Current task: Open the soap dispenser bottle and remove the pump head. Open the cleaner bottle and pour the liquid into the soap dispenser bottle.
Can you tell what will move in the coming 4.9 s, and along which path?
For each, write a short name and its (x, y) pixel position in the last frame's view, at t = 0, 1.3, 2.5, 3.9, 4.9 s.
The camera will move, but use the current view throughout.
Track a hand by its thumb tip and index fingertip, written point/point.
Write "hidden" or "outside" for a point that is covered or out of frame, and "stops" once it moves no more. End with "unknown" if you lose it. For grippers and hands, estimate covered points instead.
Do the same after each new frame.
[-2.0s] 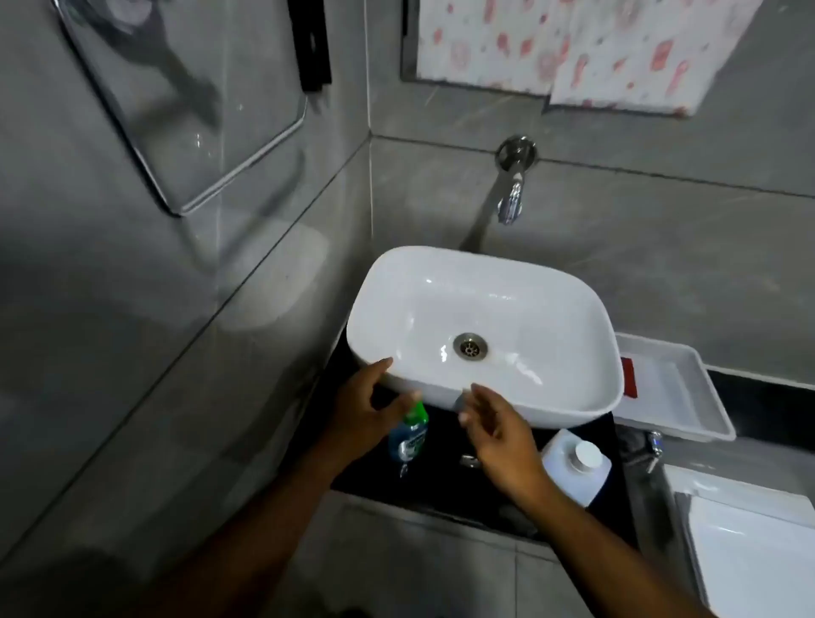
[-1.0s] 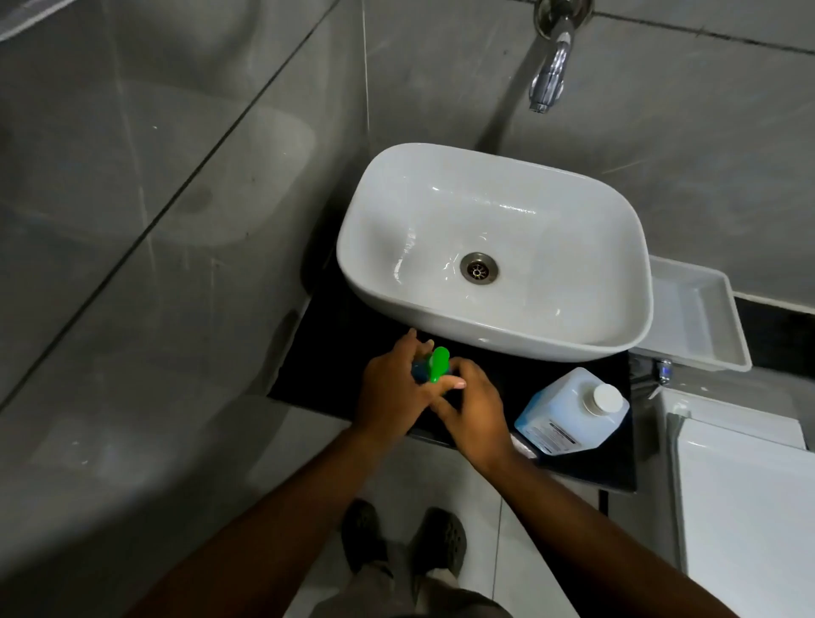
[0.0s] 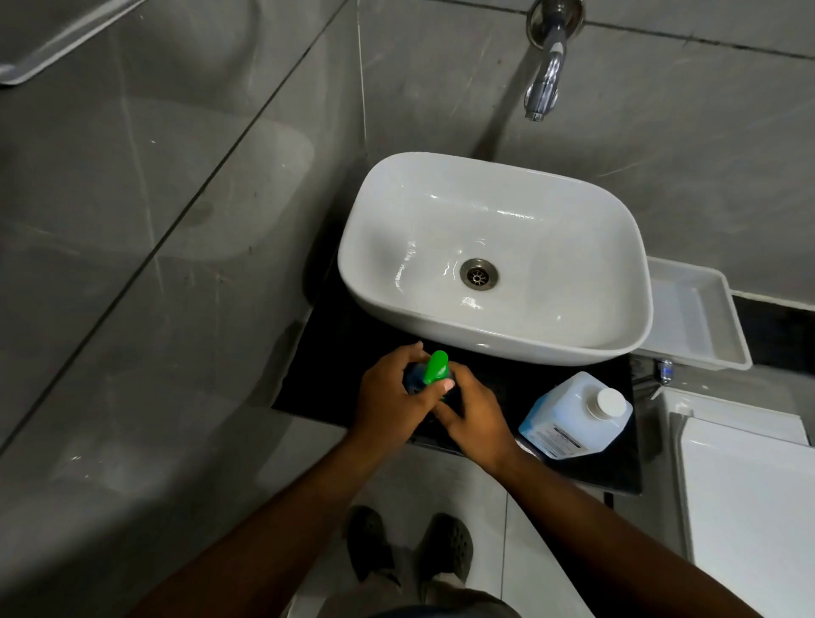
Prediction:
green pump head: (437, 367) (405, 311) (327, 349) (334, 354) (334, 354)
translucent cleaner bottle: (574, 418) (574, 418) (574, 418) (598, 417) (663, 445)
white bottle cap: (610, 404) (610, 404) (610, 404) (608, 402) (574, 404)
left hand: (451, 384)/(433, 348) (416, 315)/(418, 319) (337, 343)/(335, 374) (630, 442)/(639, 370) (579, 415)/(579, 386)
right hand: (429, 401)/(437, 364) (426, 402)/(440, 367) (450, 415)/(467, 396) (561, 432)/(597, 393) (624, 460)/(678, 424)

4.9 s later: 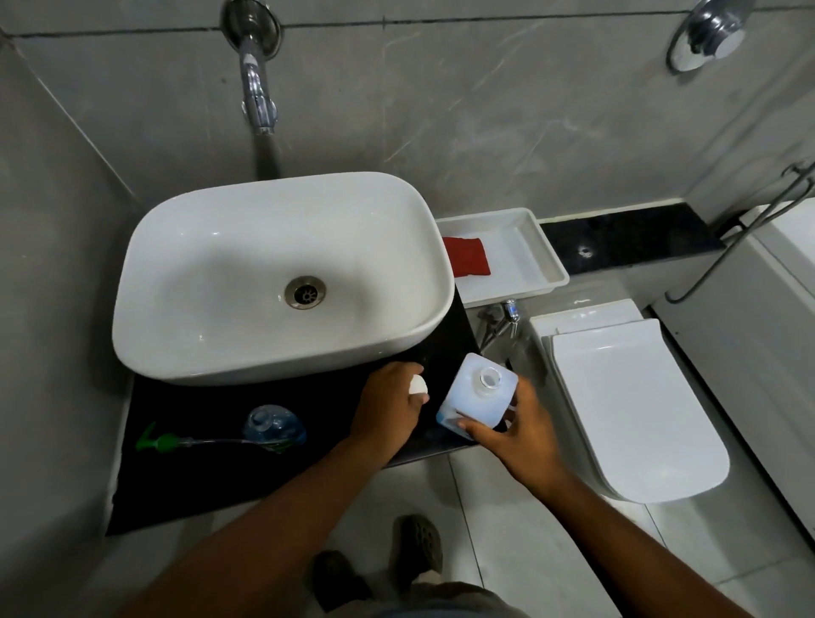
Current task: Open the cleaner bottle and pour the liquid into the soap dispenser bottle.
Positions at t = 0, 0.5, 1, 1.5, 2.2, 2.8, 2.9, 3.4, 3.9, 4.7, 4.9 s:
translucent cleaner bottle: (479, 396) (477, 394) (344, 409) (304, 418) (307, 415) (300, 416) (300, 417) (297, 415) (289, 417) stops
left hand: (424, 393)/(419, 365) (422, 402)/(423, 369) (274, 456)/(235, 440) (279, 441)/(255, 404) stops
right hand: (457, 423)/(491, 370) (461, 422)/(492, 370) (338, 434)/(359, 357) (319, 456)/(314, 383) (345, 459)/(320, 382) (339, 452)/(311, 377) (339, 454)/(311, 378) (344, 451)/(309, 377) (329, 449)/(296, 375) (324, 446)/(290, 373) (322, 444)/(287, 372)

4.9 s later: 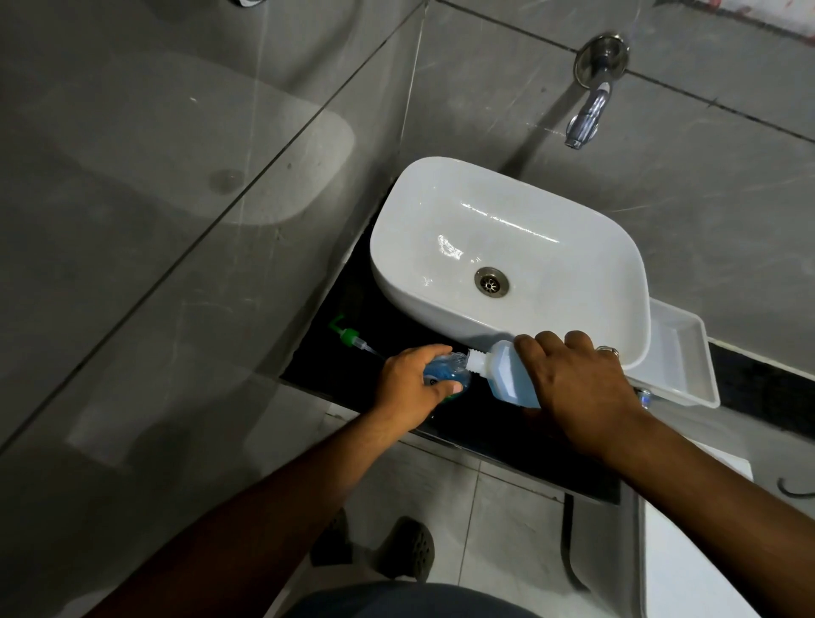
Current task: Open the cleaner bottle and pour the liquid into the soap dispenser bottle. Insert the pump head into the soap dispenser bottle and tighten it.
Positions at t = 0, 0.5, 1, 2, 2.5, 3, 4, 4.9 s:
green pump head: (348, 336) (348, 336) (348, 336) (348, 336) (348, 336) (348, 336) (342, 326) (469, 293)
translucent cleaner bottle: (512, 373) (513, 372) (513, 372) (513, 371) (512, 370) (514, 373) (559, 398) (559, 398)
left hand: (459, 384)/(448, 345) (459, 384)/(448, 345) (458, 383)/(448, 344) (459, 383)/(449, 344) (459, 383)/(449, 344) (457, 384)/(446, 346) (361, 327)/(339, 329) (477, 310)/(466, 284)
right hand: (516, 410)/(516, 338) (515, 404)/(515, 334) (514, 403)/(515, 334) (512, 403)/(516, 332) (512, 401)/(516, 331) (514, 419)/(518, 348) (551, 405)/(617, 362) (443, 389)/(457, 355)

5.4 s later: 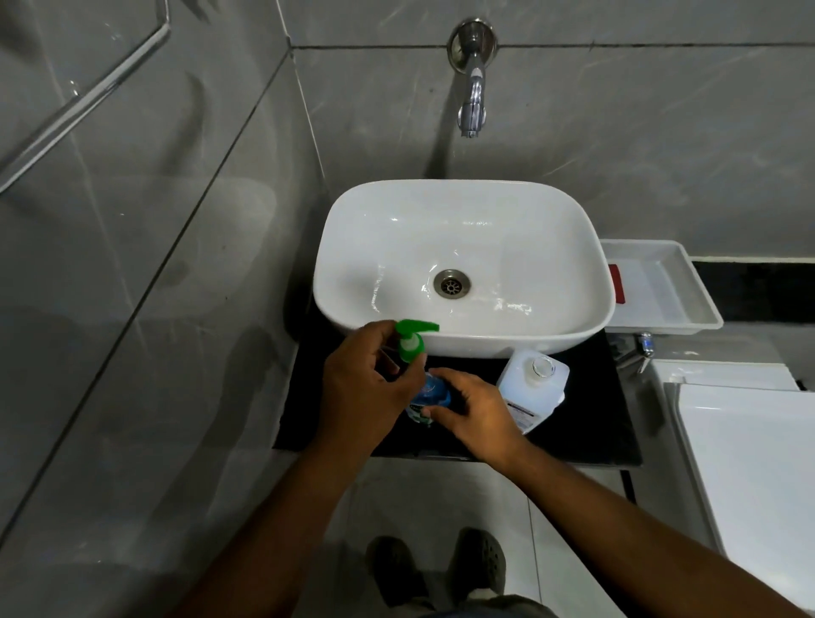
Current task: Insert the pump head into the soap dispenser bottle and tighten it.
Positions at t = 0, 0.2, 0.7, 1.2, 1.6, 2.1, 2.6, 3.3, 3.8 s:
blue soap dispenser bottle: (429, 396) (422, 396) (421, 392) (420, 389) (416, 389) (418, 391) (412, 391) (418, 401) (416, 402)
green pump head: (411, 340) (427, 368) (428, 377) (421, 369) (425, 372) (421, 375) (414, 375) (413, 374) (401, 384)
left hand: (423, 356)/(410, 334) (432, 388)/(427, 362) (439, 392)/(419, 367) (438, 395)/(424, 354) (445, 392)/(416, 361) (431, 398)/(421, 360) (440, 387)/(418, 357) (434, 389)/(427, 364) (429, 396)/(431, 383)
right hand: (424, 409)/(426, 370) (425, 412)/(427, 374) (424, 408)/(424, 369) (424, 406)/(424, 368) (428, 404)/(428, 378) (426, 405)/(425, 366) (426, 403)/(423, 367) (436, 399)/(430, 368) (420, 384)/(394, 378)

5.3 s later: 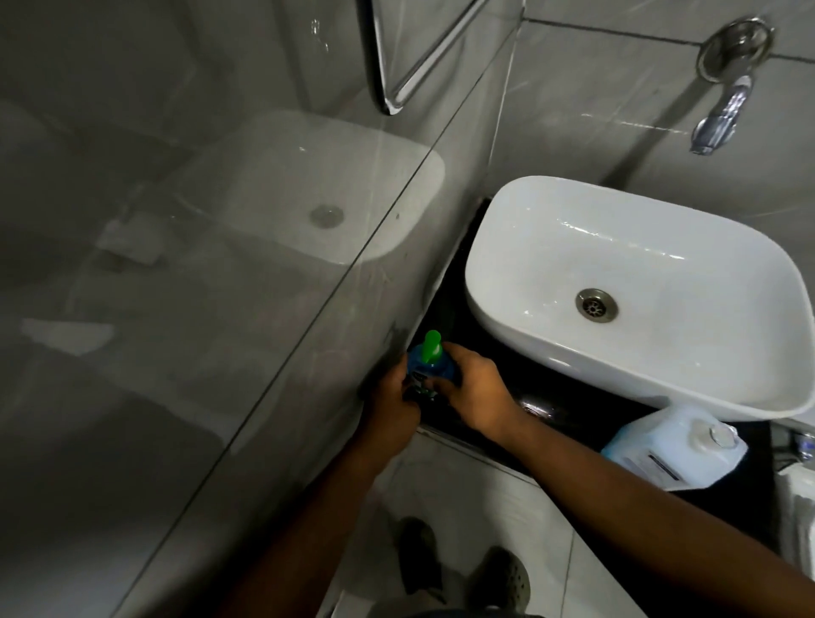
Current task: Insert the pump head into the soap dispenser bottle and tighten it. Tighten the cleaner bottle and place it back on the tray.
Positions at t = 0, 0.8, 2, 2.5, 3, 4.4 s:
translucent cleaner bottle: (675, 449) (675, 449) (695, 449) stops
white bottle cap: hidden (705, 471) (736, 434) (740, 435) (747, 437) (737, 438)
left hand: (416, 395)/(426, 347) (634, 486)/(642, 407) (708, 491)/(685, 398) (705, 485)/(688, 400) (702, 483)/(691, 401) (704, 484)/(695, 403)
right hand: (431, 381)/(434, 351) (696, 520)/(705, 509) (722, 447)/(706, 406) (721, 442)/(719, 419) (710, 456)/(733, 384) (705, 446)/(700, 416)

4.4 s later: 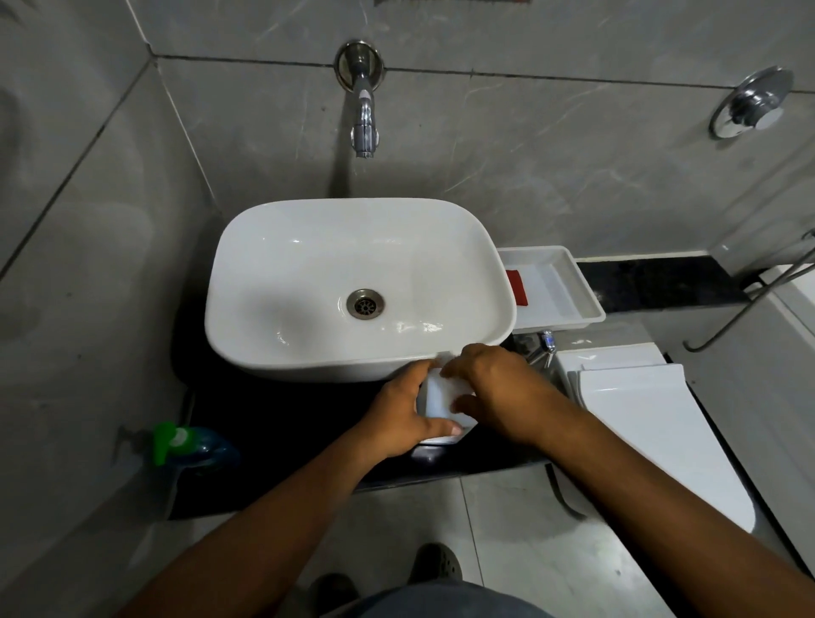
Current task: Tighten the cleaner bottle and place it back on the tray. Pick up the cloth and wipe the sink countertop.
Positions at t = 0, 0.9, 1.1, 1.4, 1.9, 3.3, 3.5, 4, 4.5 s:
translucent cleaner bottle: (442, 401) (443, 403) (443, 403) (445, 404) (457, 405) (566, 249) (555, 249) stops
white bottle cap: (458, 384) (461, 385) (461, 382) (462, 384) (476, 389) (591, 220) (572, 220) stops
red cloth: (516, 287) (516, 287) (516, 287) (516, 287) (516, 287) (516, 287) (516, 287) (497, 276) (505, 267)
left hand: (464, 427)/(443, 361) (464, 428)/(444, 364) (464, 426)/(445, 364) (467, 428)/(447, 369) (450, 451)/(438, 373) (564, 343)/(527, 300) (562, 343)/(524, 304) stops
right hand: (447, 399)/(439, 375) (451, 404)/(437, 360) (444, 387)/(459, 367) (447, 395)/(460, 374) (434, 419)/(482, 359) (568, 237)/(588, 221) (553, 237)/(573, 219) (501, 293)/(506, 257) (492, 275)/(485, 268)

